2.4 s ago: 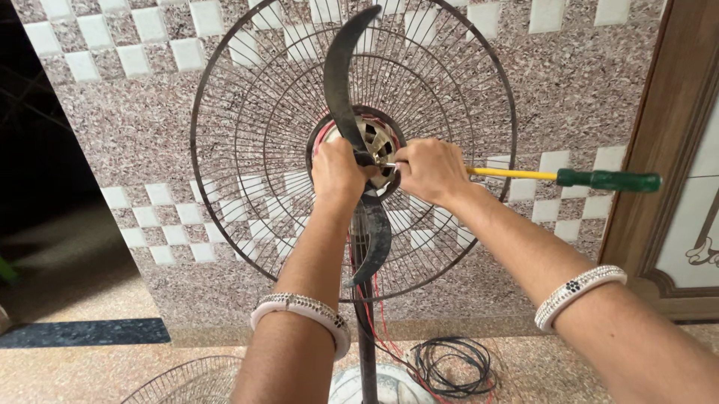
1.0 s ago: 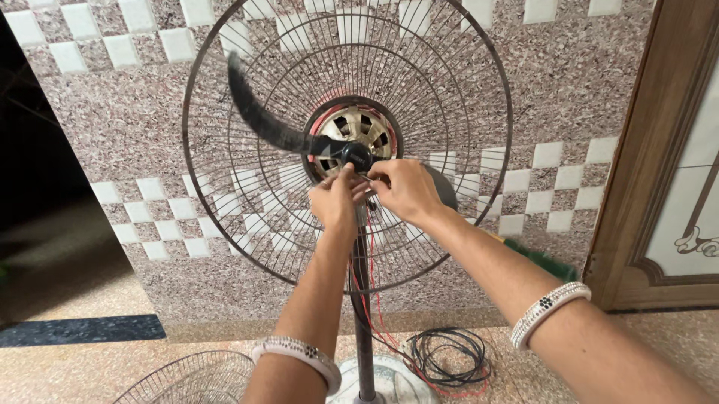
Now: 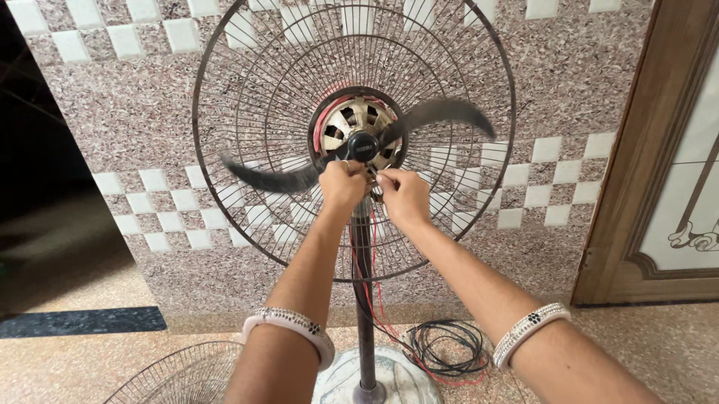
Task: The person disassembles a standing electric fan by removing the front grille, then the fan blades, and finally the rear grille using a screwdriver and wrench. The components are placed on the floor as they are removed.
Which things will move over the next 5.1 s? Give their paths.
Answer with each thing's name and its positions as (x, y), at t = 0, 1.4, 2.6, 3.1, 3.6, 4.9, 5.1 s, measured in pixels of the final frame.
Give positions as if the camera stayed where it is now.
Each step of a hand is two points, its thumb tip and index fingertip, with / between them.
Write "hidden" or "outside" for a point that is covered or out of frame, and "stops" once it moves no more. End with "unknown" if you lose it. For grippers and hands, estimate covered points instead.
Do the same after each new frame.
yellow screwdriver with green handle: hidden (495, 228) (509, 188) (525, 175) (495, 198) (388, 142) (410, 202)
left hand: (362, 170)/(364, 168) (374, 164)/(378, 159) (383, 154)/(384, 154) (386, 140)/(389, 146) (383, 142)/(386, 149) (363, 159)/(349, 168) (356, 159)/(340, 155)
right hand: (380, 178)/(379, 174) (392, 164)/(390, 165) (396, 161)/(394, 154) (401, 153)/(399, 150) (418, 166)/(422, 170) (374, 149)/(384, 127) (365, 153)/(376, 133)

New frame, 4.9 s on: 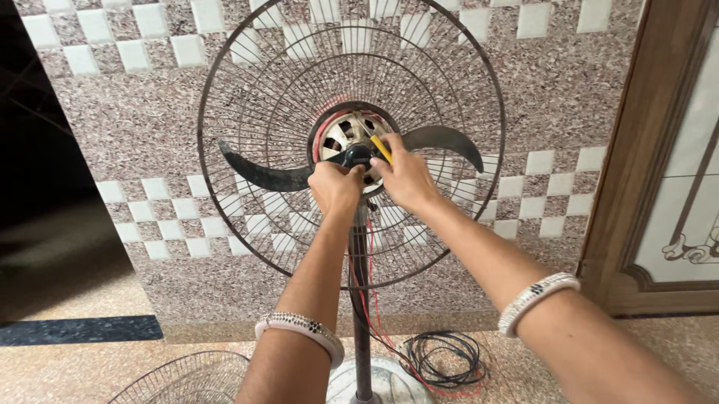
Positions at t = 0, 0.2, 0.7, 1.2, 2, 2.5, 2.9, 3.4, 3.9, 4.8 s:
black two-blade fan propeller: (357, 158) (357, 158) (357, 154) (356, 155) (354, 159) (350, 159) (353, 155) (349, 175) (335, 200) (293, 240)
yellow screwdriver with green handle: (385, 153) (407, 210) (407, 210) (406, 207) (408, 205) (395, 208) (396, 212) (399, 229) (395, 250) (346, 281)
left hand: (361, 168)/(348, 177) (355, 169)/(340, 165) (351, 172)/(347, 147) (355, 163)/(346, 152) (355, 168)/(344, 151) (350, 171)/(345, 162) (350, 166)/(345, 150) (348, 185)/(338, 167) (334, 206)/(324, 190) (291, 247)/(280, 228)
right hand: (372, 159)/(382, 138) (364, 163)/(375, 143) (363, 162)/(378, 157) (365, 162)/(375, 153) (363, 167)/(375, 153) (353, 162)/(360, 148) (358, 159)/(361, 150) (360, 176)/(358, 168) (335, 195)/(334, 154) (313, 239)/(320, 241)

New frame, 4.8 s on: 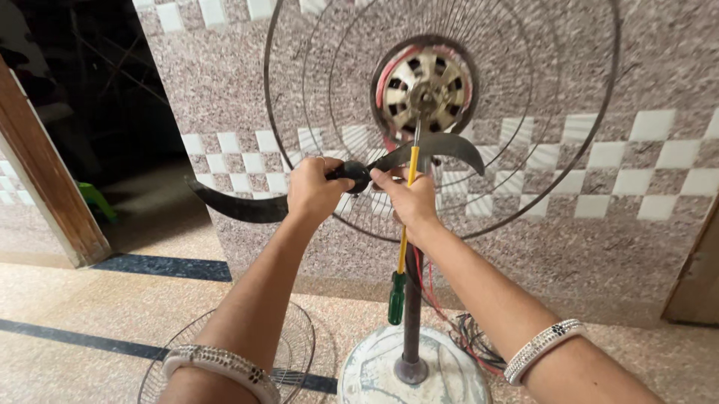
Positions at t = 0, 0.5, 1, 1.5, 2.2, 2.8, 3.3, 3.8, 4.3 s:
black two-blade fan propeller: (354, 176) (355, 247) (338, 331) (289, 370) (260, 400) outside outside outside outside
yellow screwdriver with green handle: (406, 224) (402, 289) (381, 367) outside outside outside outside outside outside
left hand: (351, 182)/(341, 164) (352, 256)/(346, 230) (326, 336)/(329, 316) (283, 376)/(276, 359) outside/(257, 376) outside outside outside outside
right hand: (375, 175)/(381, 180) (383, 221)/(392, 236) (372, 300)/(377, 304) (325, 354)/(335, 360) (296, 381)/(301, 387) outside/(262, 397) outside outside outside

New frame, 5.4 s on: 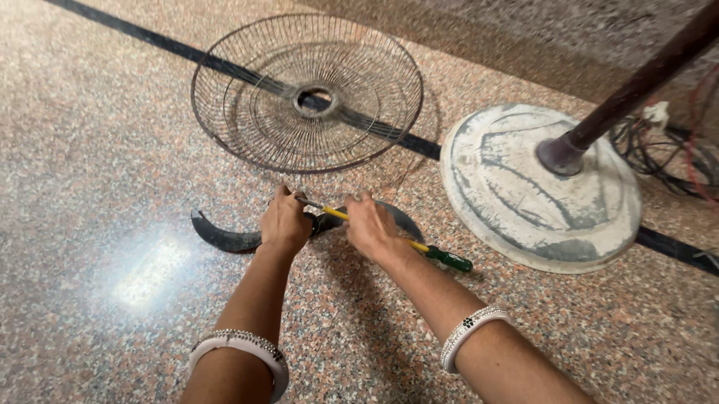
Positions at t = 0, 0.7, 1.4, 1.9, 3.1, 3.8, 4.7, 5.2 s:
black two-blade fan propeller: (308, 224) (327, 217) stops
yellow screwdriver with green handle: (384, 232) (506, 225) (677, 264) (633, 264) (619, 295) (587, 306) stops
silver open-end wrench: outside outside outside outside outside hidden hidden (699, 319)
left hand: (301, 220)/(305, 205) (407, 192)/(408, 190) (611, 276)/(619, 268) (597, 311)/(586, 279) (590, 308)/(584, 297) outside/(715, 309) (676, 323)/(686, 298) (683, 331)/(693, 307)
right hand: (361, 225)/(352, 209) (466, 214)/(469, 205) (651, 278)/(626, 272) (608, 288)/(593, 271) (609, 312)/(596, 293) (668, 319)/(676, 309) (707, 334)/(705, 315) (680, 328)/(703, 326)

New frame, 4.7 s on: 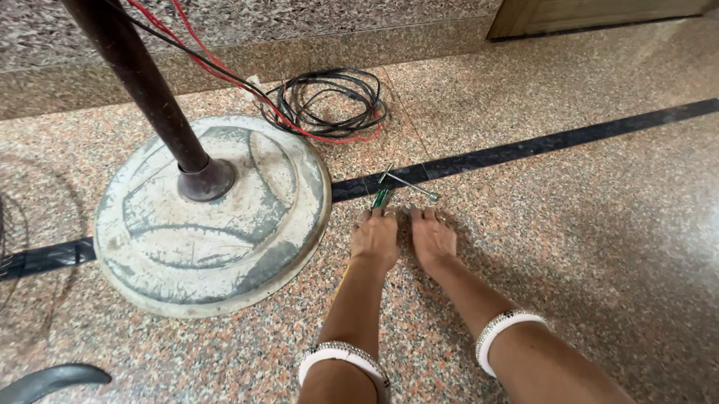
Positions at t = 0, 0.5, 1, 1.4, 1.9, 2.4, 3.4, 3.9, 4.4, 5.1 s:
silver open-end wrench: hidden (409, 223) (422, 184) hidden hidden hidden (371, 162) outside hidden hidden
metal T-handle socket wrench: (410, 185) (410, 185) (406, 183) (402, 190) (400, 208) (402, 244) (402, 244) (402, 244) hidden hidden
left hand: (390, 244)/(388, 216) (399, 246)/(397, 218) (398, 243)/(395, 212) (375, 247)/(375, 222) (359, 256)/(365, 233) (370, 266)/(374, 244) (309, 231)/(313, 185) outside unknown
right hand: (423, 228)/(417, 212) (410, 233)/(424, 219) (428, 212)/(432, 184) (437, 213)/(422, 194) (433, 228)/(432, 216) (419, 254)/(419, 252) (371, 165)/(362, 159) outside unknown

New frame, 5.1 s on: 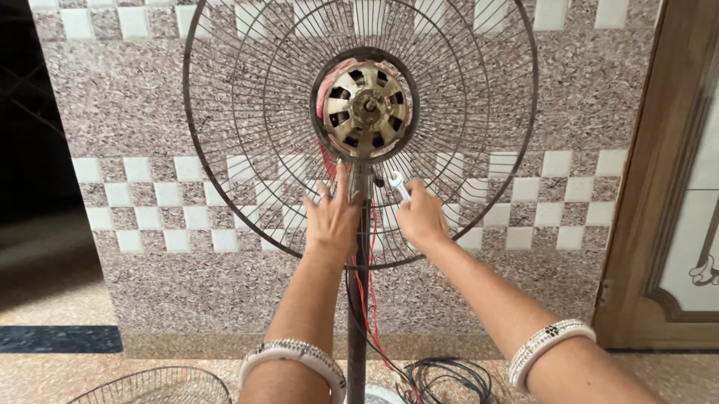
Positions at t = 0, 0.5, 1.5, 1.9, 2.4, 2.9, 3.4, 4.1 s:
silver open-end wrench: (402, 192) (426, 60) outside outside outside outside outside outside
left hand: (339, 238)/(357, 190) (361, 123)/(363, 70) outside outside outside outside outside outside
right hand: (406, 205)/(406, 194) (438, 86)/(433, 56) outside outside outside outside outside outside

